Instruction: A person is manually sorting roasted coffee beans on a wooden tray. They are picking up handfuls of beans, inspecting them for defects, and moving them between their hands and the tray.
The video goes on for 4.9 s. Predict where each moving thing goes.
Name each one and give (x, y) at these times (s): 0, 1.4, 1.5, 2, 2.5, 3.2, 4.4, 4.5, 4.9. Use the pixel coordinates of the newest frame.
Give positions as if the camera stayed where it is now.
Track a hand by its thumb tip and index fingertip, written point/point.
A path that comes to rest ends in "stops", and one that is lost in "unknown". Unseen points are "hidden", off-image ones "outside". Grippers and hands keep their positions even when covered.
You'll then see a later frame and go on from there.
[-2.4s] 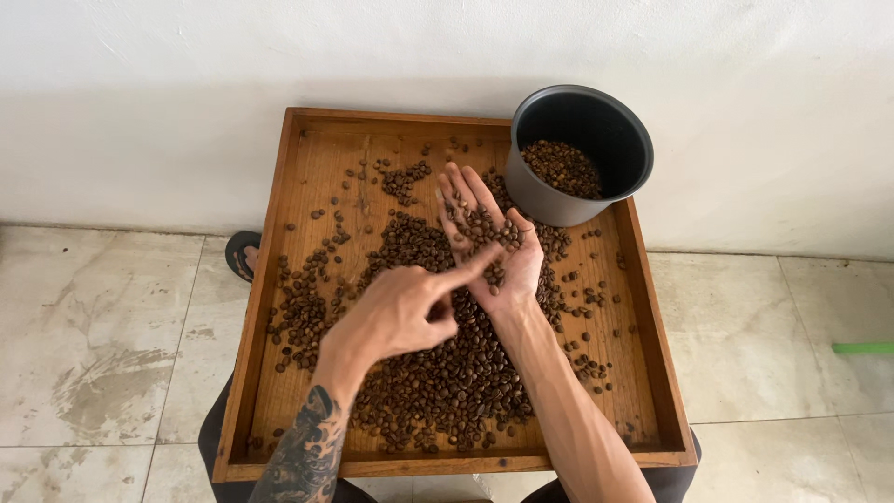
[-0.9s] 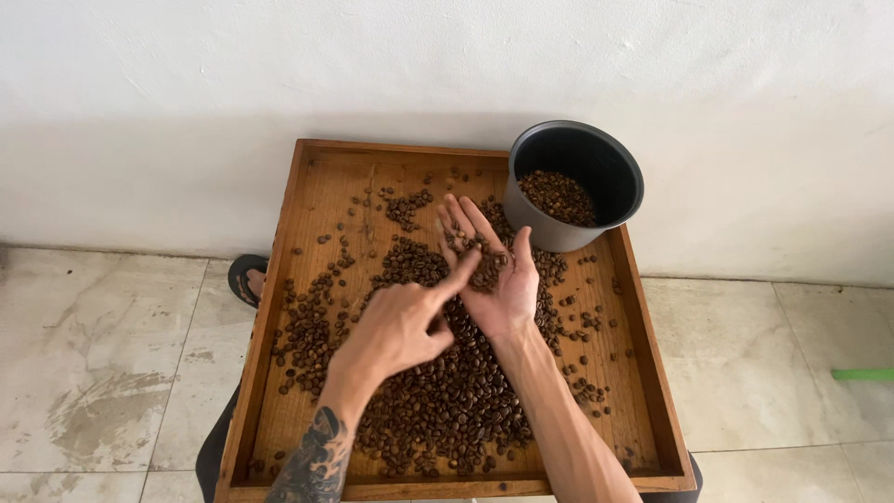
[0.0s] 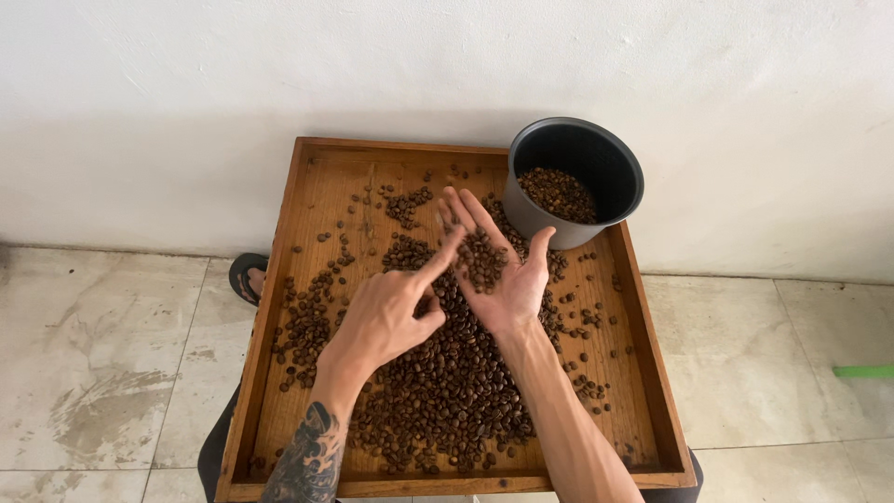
left hand: (430, 312)/(457, 238) (435, 270)/(437, 216) (435, 265)/(433, 213) (473, 321)/(476, 306) (405, 261)/(419, 250) (406, 265)/(422, 249) (523, 354)/(535, 303) (523, 349)/(540, 294) (525, 353)/(541, 298)
right hand: (560, 231)/(465, 193) (435, 257)/(432, 253) (465, 234)/(461, 230) (551, 244)/(546, 238) (460, 319)/(446, 302) (505, 274)/(504, 291) (541, 255)/(503, 217) (543, 256)/(505, 215) (551, 252)/(508, 215)

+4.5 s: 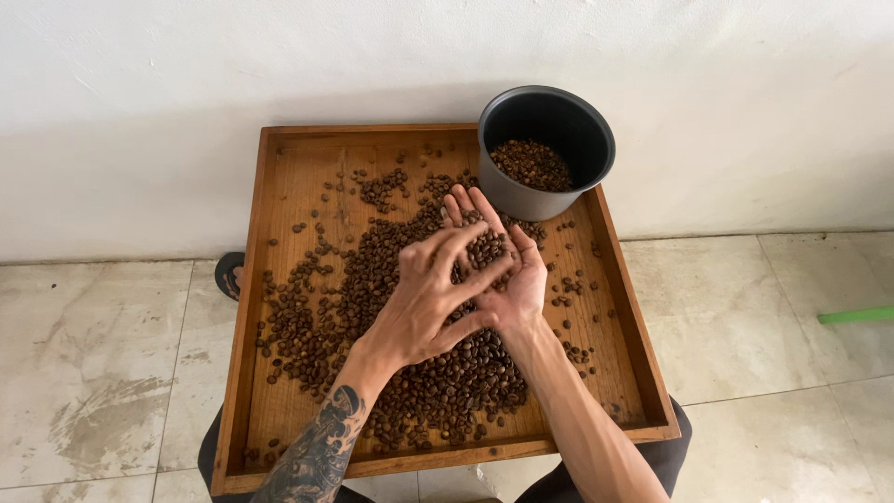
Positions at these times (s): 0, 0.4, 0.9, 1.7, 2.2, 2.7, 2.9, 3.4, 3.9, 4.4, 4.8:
handful of roasted coffee beans: (485, 251) (489, 253) (488, 264) (488, 265) (485, 263) (479, 269) (478, 273) (469, 267) (471, 268) (479, 263) (480, 267)
left hand: (499, 320)/(513, 264) (502, 324)/(515, 269) (477, 295)/(485, 239) (480, 304)/(489, 250) (469, 284)/(471, 249) (474, 263)/(479, 256) (475, 262)/(475, 259) (414, 253)/(414, 252) (423, 245)/(430, 242) (454, 292)/(481, 269) (455, 272)/(470, 262)
right hand: (515, 227)/(475, 189) (522, 222)/(478, 189) (515, 229)/(470, 194) (517, 233)/(470, 196) (514, 236)/(468, 200) (498, 242)/(455, 215) (506, 254)/(467, 233) (498, 238)/(448, 202) (499, 240)/(452, 204) (507, 242)/(461, 202) (509, 239)/(461, 203)

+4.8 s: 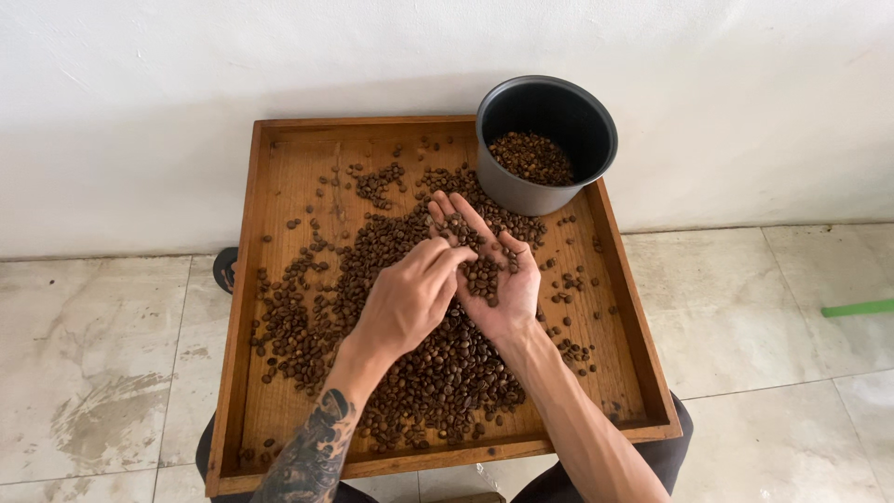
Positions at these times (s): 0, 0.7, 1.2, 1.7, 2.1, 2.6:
left hand: (453, 267)/(470, 256) (467, 270)/(465, 270) (458, 256)/(458, 253) (409, 226)/(412, 224) (475, 262)/(487, 235) (487, 370)/(492, 317)
right hand: (509, 233)/(460, 196) (504, 232)/(457, 199) (500, 238)/(440, 202) (436, 256)/(420, 244) (491, 230)/(458, 225) (544, 89)/(537, 75)

